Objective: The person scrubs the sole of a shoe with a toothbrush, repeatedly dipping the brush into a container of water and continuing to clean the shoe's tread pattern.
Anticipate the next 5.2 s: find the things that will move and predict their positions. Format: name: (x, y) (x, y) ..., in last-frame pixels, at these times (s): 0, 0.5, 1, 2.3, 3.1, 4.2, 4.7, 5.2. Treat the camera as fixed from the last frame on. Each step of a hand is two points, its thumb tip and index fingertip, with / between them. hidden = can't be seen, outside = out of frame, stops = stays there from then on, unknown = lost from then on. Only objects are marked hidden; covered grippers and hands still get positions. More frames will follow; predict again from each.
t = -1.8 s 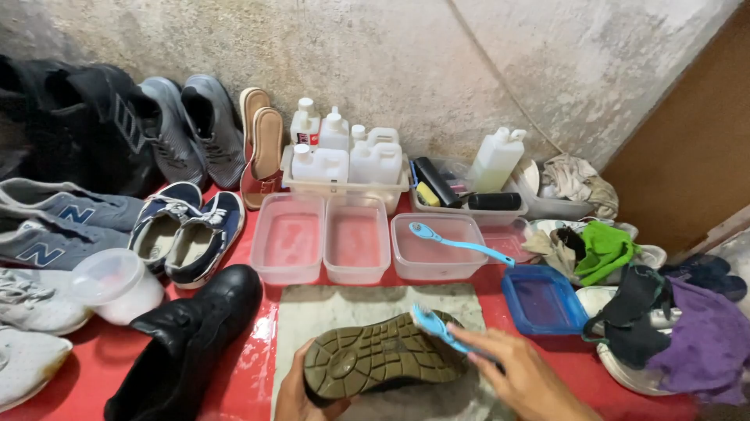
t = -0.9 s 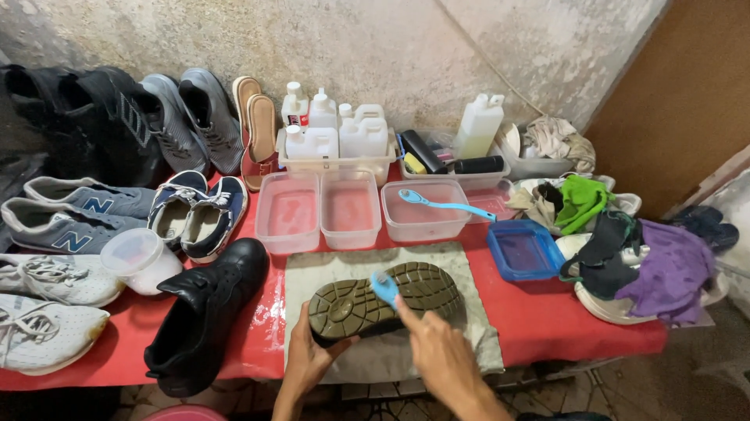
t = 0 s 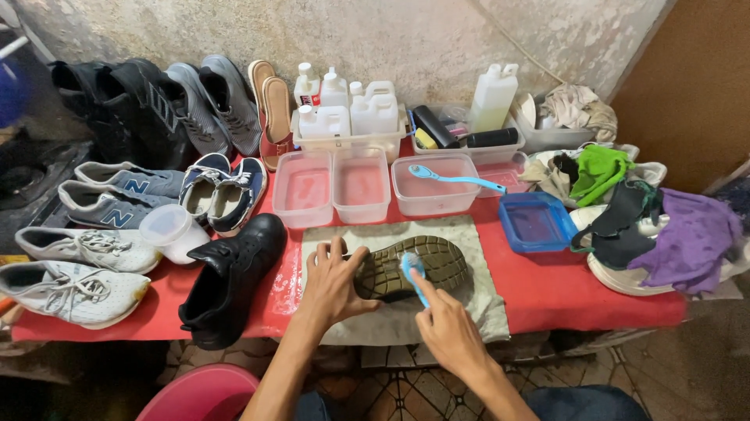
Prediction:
light blue scrubbing toothbrush: (417, 281) (428, 255) (428, 257) (422, 301) (430, 306) (390, 289) (383, 272) (393, 268)
left hand: (379, 309)/(365, 252) (365, 317)/(345, 257) (367, 318)/(345, 263) (365, 319)/(342, 264) (360, 321)/(342, 263) (361, 324)/(342, 265) (366, 313)/(325, 268) (370, 307)/(334, 265)
right hand: (426, 310)/(414, 266) (426, 277)/(419, 252) (432, 275)/(431, 249) (428, 326)/(420, 293) (435, 329)/(431, 300) (399, 311)/(387, 284) (387, 290)/(382, 264) (395, 285)/(393, 257)

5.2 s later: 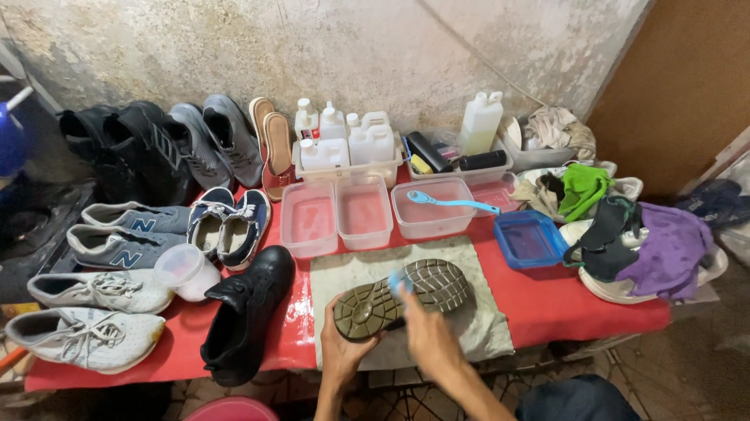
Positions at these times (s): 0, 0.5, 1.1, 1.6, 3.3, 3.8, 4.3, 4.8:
light blue scrubbing toothbrush: (403, 292) (456, 293) (452, 219) (444, 202) (517, 194) (510, 195) (504, 194) (396, 292)
right hand: (407, 309)/(403, 281) (456, 309)/(456, 285) (457, 230)/(455, 217) (436, 216)/(431, 217) (513, 196)/(507, 196) (506, 195)/(499, 201) (502, 195)/(497, 194) (416, 305)/(392, 282)

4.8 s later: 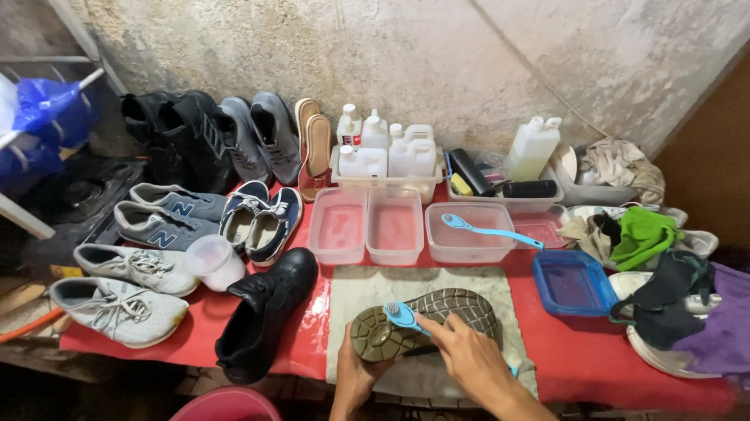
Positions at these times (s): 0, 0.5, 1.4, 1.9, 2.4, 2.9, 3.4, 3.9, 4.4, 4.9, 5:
light blue scrubbing toothbrush: (417, 324) (394, 337) (393, 337) (381, 320) (373, 350) (381, 351) (380, 330) (373, 351) (433, 343) (437, 348) (439, 348)
left hand: (402, 354)/(374, 318) (396, 353)/(374, 319) (396, 354)/(373, 319) (389, 353)/(372, 320) (389, 355)/(372, 325) (395, 358)/(373, 320) (387, 353)/(371, 321) (376, 348)/(371, 331) (393, 360)/(375, 319) stops
right hand: (438, 341)/(415, 312) (409, 373)/(397, 332) (412, 368)/(400, 328) (396, 349)/(388, 313) (392, 392)/(378, 354) (405, 385)/(385, 346) (405, 367)/(384, 322) (391, 387)/(378, 348) (433, 372)/(432, 336) (438, 375)/(444, 345) (436, 373)/(445, 342)

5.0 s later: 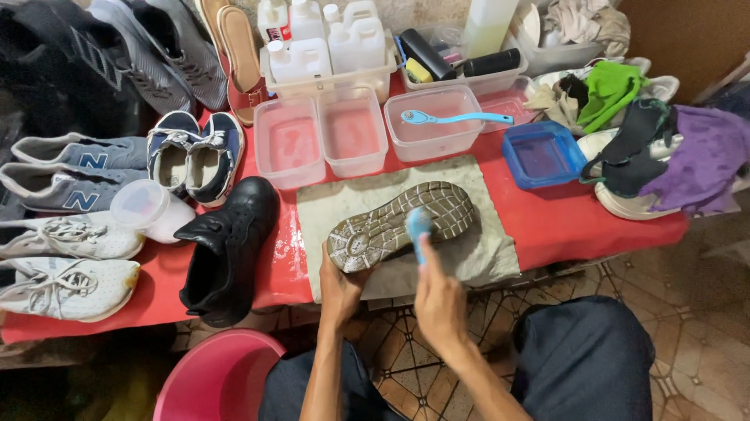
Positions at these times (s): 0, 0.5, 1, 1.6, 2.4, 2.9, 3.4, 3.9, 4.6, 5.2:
light blue scrubbing toothbrush: (421, 243) (436, 236) (429, 228) (401, 223) (432, 205) (465, 196) (459, 193) (430, 187) (420, 242) (452, 230)
right hand: (422, 267)/(426, 236) (436, 264)/(441, 235) (434, 260)/(430, 227) (414, 254)/(400, 224) (446, 230)/(436, 194) (473, 216)/(470, 188) (462, 211)/(461, 186) (453, 215)/(435, 178) (431, 272)/(421, 238) (461, 254)/(458, 225)

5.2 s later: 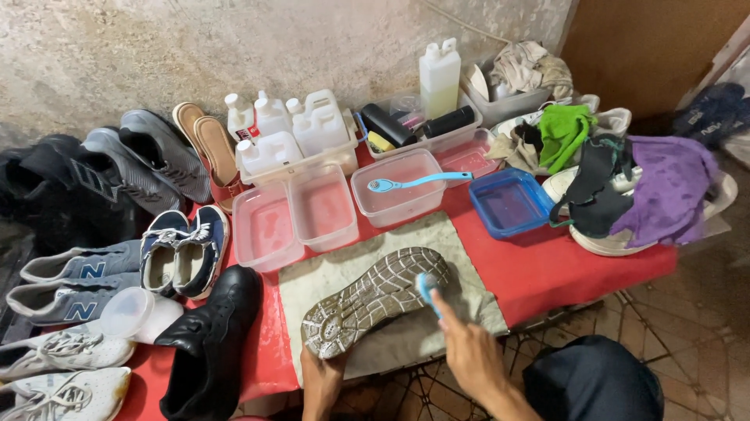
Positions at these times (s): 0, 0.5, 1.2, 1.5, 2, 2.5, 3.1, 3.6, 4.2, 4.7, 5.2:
light blue scrubbing toothbrush: (431, 298) (444, 294) (418, 313) (404, 309) (419, 292) (422, 280) (379, 296) (399, 277) (339, 332) (331, 322) (334, 342)
left hand: (345, 346)/(324, 315) (348, 345)/(318, 314) (342, 349)/(308, 316) (342, 345)/(328, 323) (339, 345)/(327, 321) (333, 371)/(308, 322) (343, 343)/(329, 315) (345, 347)/(327, 314) (341, 340)/(332, 319) (335, 347)/(329, 315) (338, 335)/(335, 323)
right hand: (444, 323)/(437, 293) (451, 319)/(446, 286) (431, 339)/(418, 303) (419, 339)/(402, 302) (431, 316)/(424, 284) (429, 303)/(428, 268) (397, 319)/(385, 286) (411, 304)/(405, 268) (361, 358)/(339, 323) (366, 348)/(335, 310) (374, 369)/(335, 332)

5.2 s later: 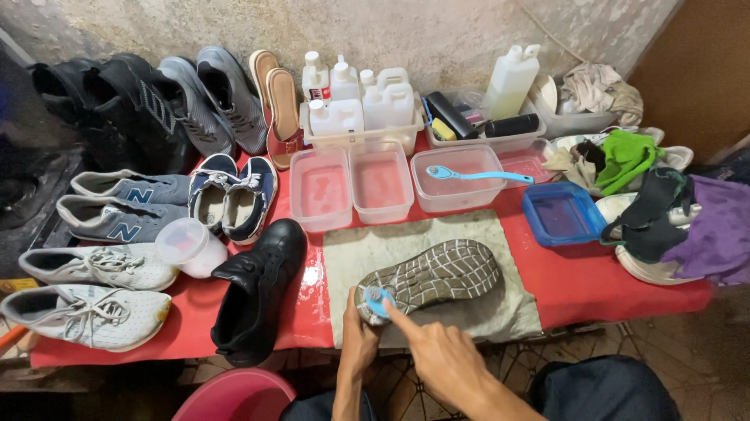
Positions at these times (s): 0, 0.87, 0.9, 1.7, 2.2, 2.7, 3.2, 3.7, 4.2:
light blue scrubbing toothbrush: (384, 308) (390, 312) (387, 307) (413, 317) (380, 308) (383, 295) (394, 292) (408, 292) (407, 291)
left hand: (385, 302)/(381, 291) (381, 306)/(378, 298) (381, 305)/(379, 294) (376, 316)/(381, 291) (383, 311)/(380, 300) stops
right hand: (420, 339)/(386, 299) (429, 348)/(384, 303) (428, 341)/(383, 297) (440, 355)/(412, 308) (407, 342)/(379, 299) (404, 323)/(385, 285) (415, 323)/(398, 285) (421, 320)/(415, 284) (424, 323)/(415, 284)

